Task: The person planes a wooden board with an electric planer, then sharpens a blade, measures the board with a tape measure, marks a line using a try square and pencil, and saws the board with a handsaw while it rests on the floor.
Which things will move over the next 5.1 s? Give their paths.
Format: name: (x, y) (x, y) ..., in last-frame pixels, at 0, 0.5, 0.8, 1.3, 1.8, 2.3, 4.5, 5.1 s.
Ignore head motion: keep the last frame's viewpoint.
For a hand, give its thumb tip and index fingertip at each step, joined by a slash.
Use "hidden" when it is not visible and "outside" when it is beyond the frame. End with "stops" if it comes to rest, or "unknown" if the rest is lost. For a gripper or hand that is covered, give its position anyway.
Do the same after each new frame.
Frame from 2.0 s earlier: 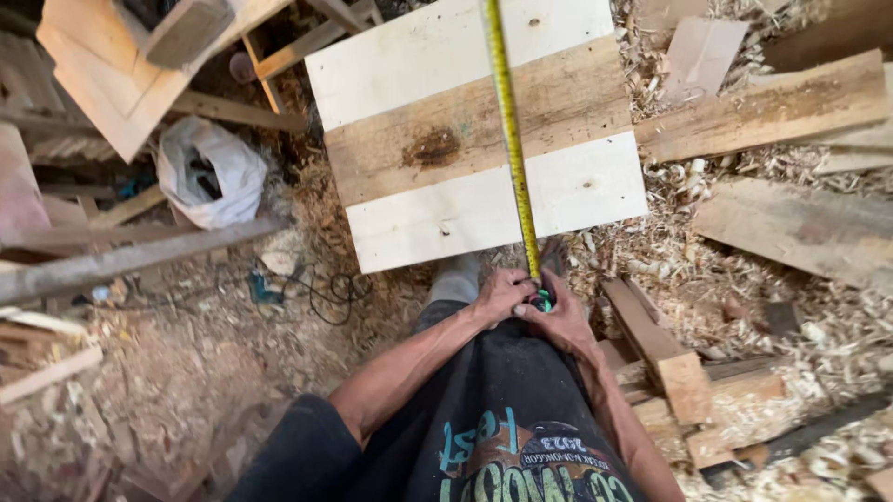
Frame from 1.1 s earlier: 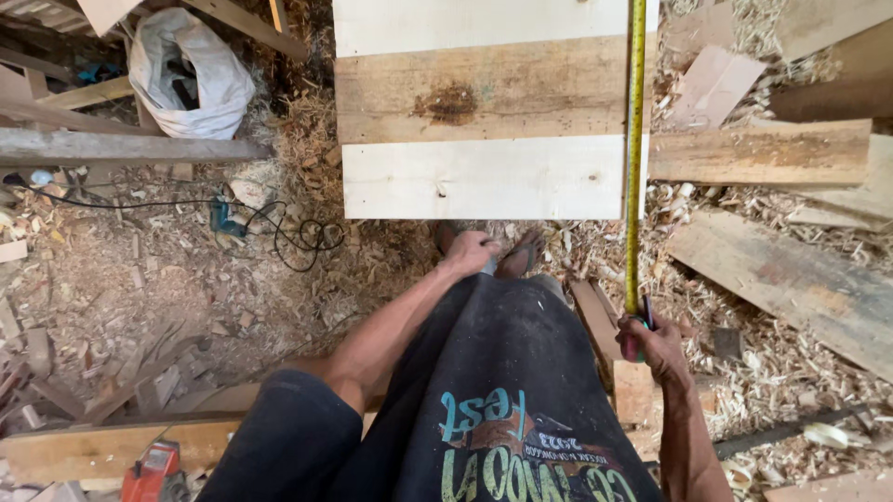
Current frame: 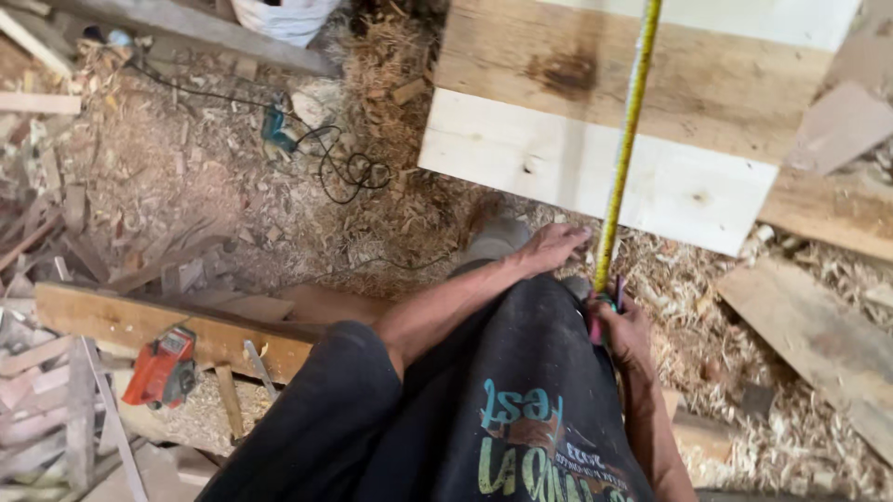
turquoise and pink tape measure with yellow tape: (601, 312) (461, 291) (434, 287) (420, 281) (443, 246) (480, 259) hidden hidden
purple pencil: (618, 293) (482, 267) (463, 270) (454, 268) hidden hidden hidden hidden
left hand: (587, 230)/(590, 240) (485, 220)/(488, 233) (463, 222)/(463, 235) (456, 220)/(462, 227) (472, 177)/(477, 186) (533, 173)/(534, 187) (491, 273)/(479, 262) (578, 298)/(570, 285)
right hand: (596, 304)/(593, 296) (469, 281)/(469, 279) (445, 282)/(451, 279) (434, 279)/(442, 274) (437, 265)/(465, 242) (466, 246)/(484, 245) unknown

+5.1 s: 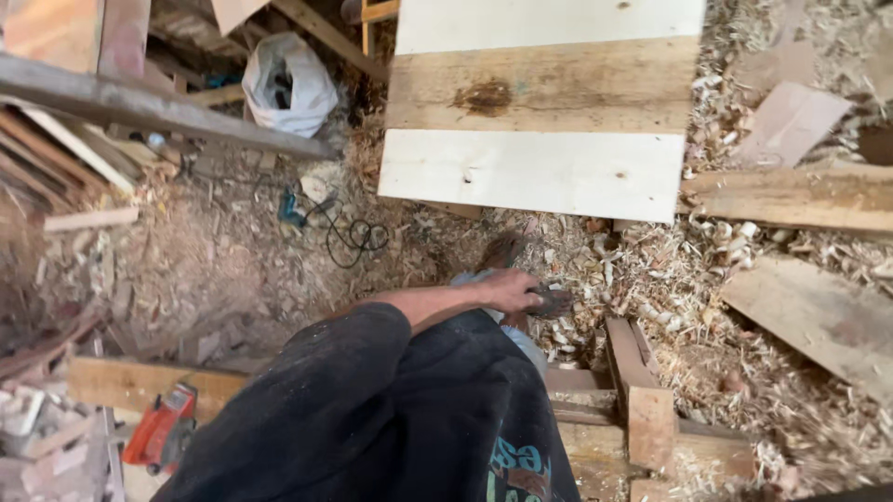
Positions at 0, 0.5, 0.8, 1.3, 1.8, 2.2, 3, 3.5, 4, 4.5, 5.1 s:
large dark try square: hidden hidden (695, 171) (441, 74) (426, 108) (422, 129) (422, 113) (428, 113) (426, 116) (424, 115) (427, 124)
purple pencil: hidden hidden hidden hidden (451, 120) (535, 101) (465, 98) (453, 91) stops
left hand: (542, 302)/(535, 293) (612, 340)/(649, 276) (547, 283)/(587, 203) (457, 182)/(476, 191) (427, 218)/(451, 226) (431, 219)/(455, 223) (440, 210)/(451, 218) (445, 210)/(466, 220) (447, 209)/(461, 216) (437, 208)/(458, 216) (455, 209)/(466, 214)

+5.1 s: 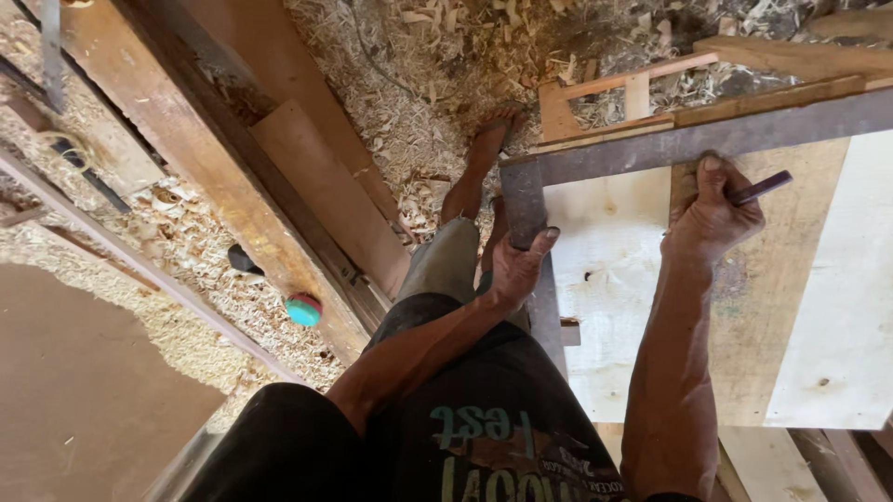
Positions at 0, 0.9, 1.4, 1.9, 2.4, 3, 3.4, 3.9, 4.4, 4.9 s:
large dark try square: (698, 141) (712, 138) (682, 145) (686, 145) (685, 142) (724, 132) (719, 133) (734, 123) (763, 88) (696, 160)
purple pencil: (758, 188) (755, 187) (771, 151) (583, 133) (841, 94) outside outside outside (702, 249) (500, 286)
left hand: (553, 236)/(551, 233) (678, 205)/(710, 171) (673, 203)/(693, 179) (693, 205)/(713, 172) (675, 196)/(702, 162) (677, 193)/(706, 157) (673, 196)/(701, 157) (670, 189)/(695, 150) (668, 177)/(704, 130) (615, 106)/(642, 75)
right hand: (706, 159)/(708, 160) (721, 172)/(716, 164) (782, 126)/(754, 133) (551, 147)/(557, 138) (763, 100)/(764, 96) outside outside outside (491, 273)/(538, 256) (488, 293)/(514, 296)

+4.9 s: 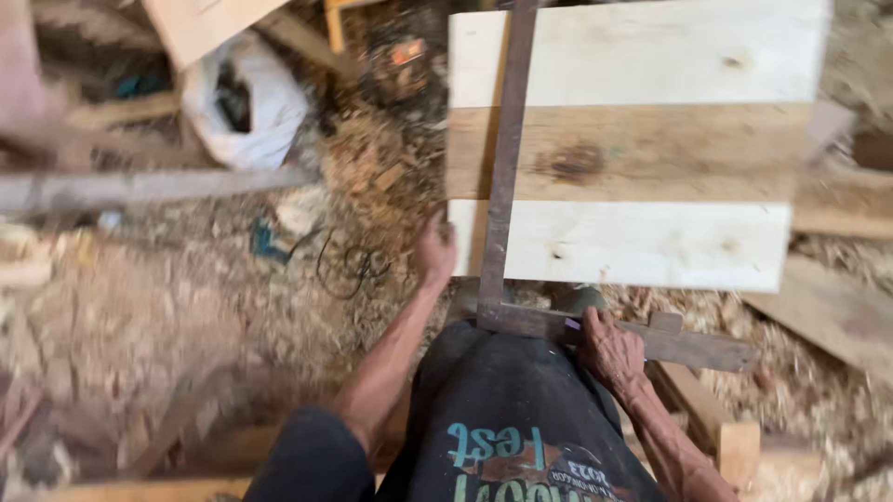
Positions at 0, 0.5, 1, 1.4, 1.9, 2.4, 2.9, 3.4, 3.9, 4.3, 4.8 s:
large dark try square: (504, 174) (769, 293) outside hidden hidden hidden hidden hidden hidden hidden hidden
purple pencil: (573, 325) (649, 405) (629, 494) outside (491, 501) (565, 498) outside hidden hidden hidden hidden
left hand: (452, 225)/(442, 209) (491, 243)/(488, 226) (549, 274)/(549, 261) (553, 290)/(546, 277) (556, 263)/(546, 253) (580, 258)/(575, 246) (540, 284)/(525, 275) (519, 350)/(513, 332) (526, 368)/(518, 347) (484, 277)/(460, 273) (483, 275)/(471, 282)
right hand: (577, 337)/(587, 317) (651, 427)/(675, 417) outside outside (496, 500)/(486, 493) (567, 476)/outside (511, 501)/outside outside outside outside (589, 480)/(589, 482)

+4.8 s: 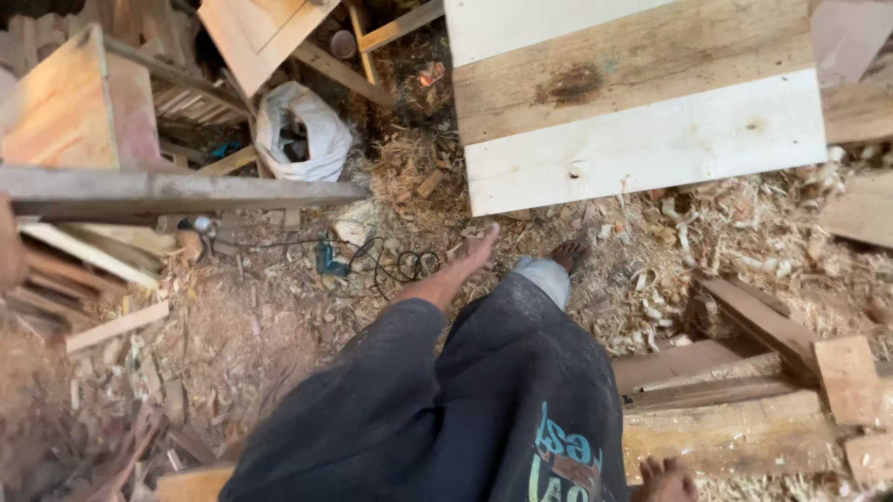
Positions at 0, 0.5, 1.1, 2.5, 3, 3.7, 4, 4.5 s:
left hand: (508, 216)/(503, 237) (551, 231)/(549, 224) (590, 218)/(547, 185) (648, 186)/(564, 187) (691, 136)/(611, 162) (739, 26)/(683, 94) outside/(757, 10) outside
right hand: (671, 437)/(672, 440) (788, 454)/(789, 452) (882, 467)/outside outside outside outside outside outside

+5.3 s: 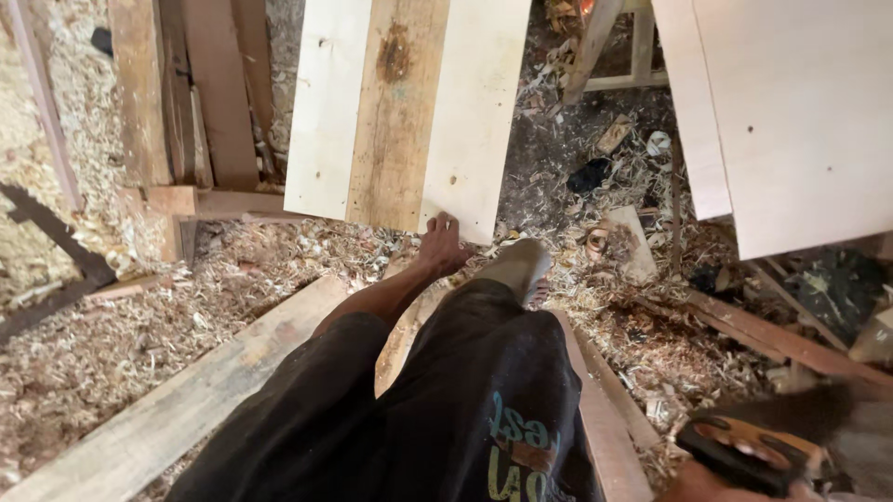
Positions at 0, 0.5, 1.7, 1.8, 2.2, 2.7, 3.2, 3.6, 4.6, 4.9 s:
handsaw with orange and black handle: (774, 432) (847, 311) outside outside outside outside outside outside outside outside
left hand: (476, 253)/(453, 218) (487, 259)/(454, 219) (523, 220)/(536, 247) (527, 224)/(547, 244) (586, 246)/(608, 260) (405, 322)/(414, 352) (449, 226)/(445, 236) (362, 32)/(348, 45) outside outside
right hand: (796, 459)/(757, 429) (765, 351)/(739, 342) outside outside (529, 3)/outside (527, 10)/outside (530, 5)/outside outside outside outside

